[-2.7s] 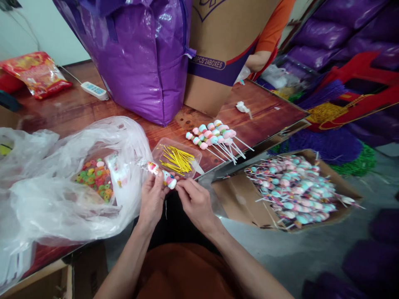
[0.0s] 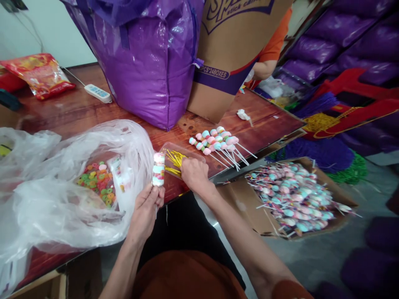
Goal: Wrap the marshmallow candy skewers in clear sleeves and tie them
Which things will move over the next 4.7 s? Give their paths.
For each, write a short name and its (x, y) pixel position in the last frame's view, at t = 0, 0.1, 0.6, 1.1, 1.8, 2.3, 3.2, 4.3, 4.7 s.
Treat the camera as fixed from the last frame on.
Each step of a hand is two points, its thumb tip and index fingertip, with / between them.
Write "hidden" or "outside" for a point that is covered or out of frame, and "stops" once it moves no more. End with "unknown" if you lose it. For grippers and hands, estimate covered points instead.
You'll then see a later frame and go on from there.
pastel marshmallow skewer: (158, 173) (159, 172) (155, 167) (155, 166) (169, 169) (169, 171) (169, 167) (231, 184) hidden
clear printed candy sleeve: (158, 169) (159, 168) (155, 162) (156, 161) (170, 164) (170, 166) (170, 162) (229, 179) hidden
gold twist tie: hidden hidden hidden hidden (163, 182) (168, 186) (175, 187) (246, 216) hidden
left hand: (161, 185)/(161, 193) (161, 186)/(162, 188) (158, 180)/(157, 185) (158, 178)/(153, 179) (166, 183)/(163, 184) (168, 183)/(163, 188) (174, 182)/(168, 183) (245, 207)/(234, 199) (173, 186)/(174, 183)
right hand: (185, 165)/(183, 167) (186, 165)/(182, 165) (188, 162)/(184, 162) (188, 164)/(186, 164) (167, 182)/(169, 189) (172, 183)/(173, 190) (179, 183)/(174, 188) (250, 215)/(240, 223) unknown

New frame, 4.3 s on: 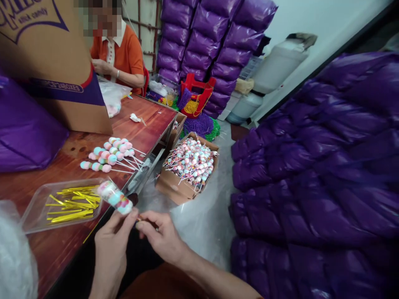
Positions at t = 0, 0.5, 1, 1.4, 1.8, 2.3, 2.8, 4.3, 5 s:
clear printed candy sleeve: hidden hidden outside outside (24, 260) (47, 244) (47, 246) (14, 247) (17, 254)
pink and blue marshmallow skewer: hidden hidden hidden hidden hidden hidden hidden (70, 221) (71, 234)
left hand: (136, 212)/(133, 208) (34, 261)/(42, 252) outside outside outside/(26, 271) (39, 246)/(42, 241) (35, 249)/(38, 256) outside outside/(6, 253)

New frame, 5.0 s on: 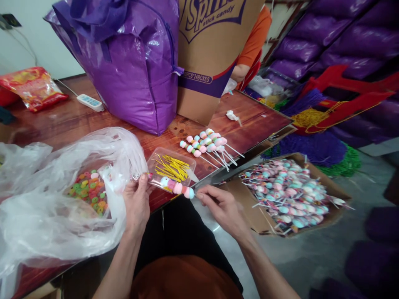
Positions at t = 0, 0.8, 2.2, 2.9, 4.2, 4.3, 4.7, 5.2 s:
clear printed candy sleeve: (153, 180) (151, 178) (155, 179) (160, 183) (126, 191) (127, 185) (132, 173) (139, 168)
pink and blue marshmallow skewer: (179, 189) (171, 187) (161, 184) (164, 185) (127, 195) (129, 189) (133, 177) (139, 172)
left hand: (147, 174)/(147, 176) (157, 177)/(158, 174) (158, 180)/(167, 181) (158, 180)/(163, 180) (134, 205)/(141, 197) (136, 201)/(142, 195) (139, 190)/(140, 193) (143, 184)/(141, 191)
right hand: (198, 194)/(197, 201) (188, 197)/(188, 207) (176, 195)/(174, 202) (176, 192)/(176, 202) (149, 213)/(149, 226) (159, 200)/(158, 207) (177, 171)/(175, 168) (173, 170)/(169, 169)

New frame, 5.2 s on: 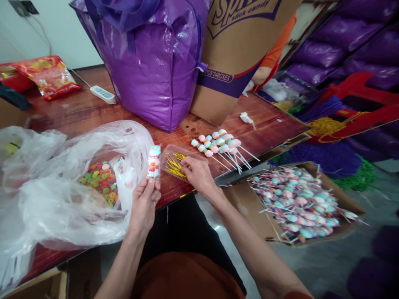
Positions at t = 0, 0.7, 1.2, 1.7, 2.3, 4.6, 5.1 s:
clear printed candy sleeve: (154, 162) (153, 164) (153, 163) (159, 161) (174, 164) (249, 191) hidden
pink and blue marshmallow skewer: (153, 166) (153, 168) (153, 167) (159, 165) (172, 168) (250, 196) hidden
gold twist tie: hidden hidden hidden (181, 169) (166, 179) (266, 225) hidden
left hand: (158, 179)/(154, 186) (156, 180)/(151, 178) (156, 179)/(151, 178) (161, 176)/(154, 177) (171, 179)/(166, 185) (263, 219)/(254, 217) (206, 193)/(211, 192)
right hand: (184, 168)/(180, 166) (180, 165)/(178, 168) (182, 164)/(178, 165) (181, 168)/(178, 173) (174, 180)/(175, 186) (278, 221)/(262, 227) unknown

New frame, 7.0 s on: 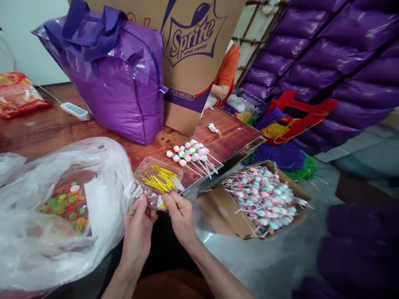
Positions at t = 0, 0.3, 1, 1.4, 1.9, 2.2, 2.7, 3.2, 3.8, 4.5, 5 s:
clear printed candy sleeve: (148, 197) (152, 198) (146, 193) (137, 184) (140, 188) (141, 188) (140, 191) (138, 190) (141, 190) (143, 194) (145, 196)
pink, green and white marshmallow skewer: (178, 159) (178, 159) (178, 159) (183, 164) (169, 196) (165, 198) (161, 200) (159, 201) (156, 201) (152, 200) (150, 200)
left hand: (147, 195)/(148, 202) (152, 196)/(144, 199) (132, 184)/(132, 187) (124, 182)/(128, 184) (129, 180)/(131, 184) (137, 185)/(138, 187) (143, 186)/(143, 185) (147, 189)/(147, 187) (150, 191)/(151, 192) (152, 195)/(155, 197) (146, 191)/(151, 193)
right hand: (164, 196)/(170, 211) (170, 195)/(178, 208) (189, 166)/(189, 166) (195, 175)/(192, 178) (192, 205)/(187, 208) (184, 207)/(181, 213) (181, 209)/(175, 214) (179, 211)/(175, 220) (174, 211)/(172, 220) (169, 211)/(165, 217) (162, 209)/(159, 217)

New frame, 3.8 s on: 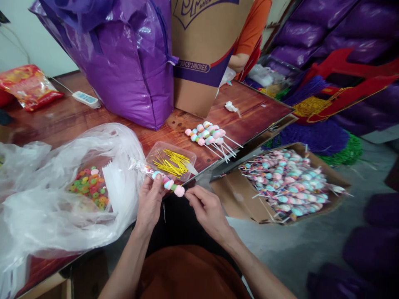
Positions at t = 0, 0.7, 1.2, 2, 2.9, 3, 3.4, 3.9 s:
clear printed candy sleeve: (153, 174) (155, 178) (158, 180) (138, 177) (134, 172) (133, 171) (140, 166) (141, 164)
pink, green and white marshmallow skewer: (169, 184) (164, 183) (162, 183) (141, 180) (134, 176) (133, 175) (139, 170) (140, 169)
left hand: (162, 175)/(163, 175) (164, 178)/(167, 180) (158, 175)/(163, 176) (151, 182)/(158, 182) (141, 187)/(142, 191) (141, 186)/(140, 191) (144, 183)/(145, 190) (143, 181)/(141, 183)
right hand: (187, 194)/(185, 202) (182, 194)/(178, 199) (175, 192)/(172, 199) (158, 199)/(161, 210) (180, 163)/(179, 165) (179, 163)/(177, 164) (177, 163)/(174, 162) (171, 161)/(171, 159)

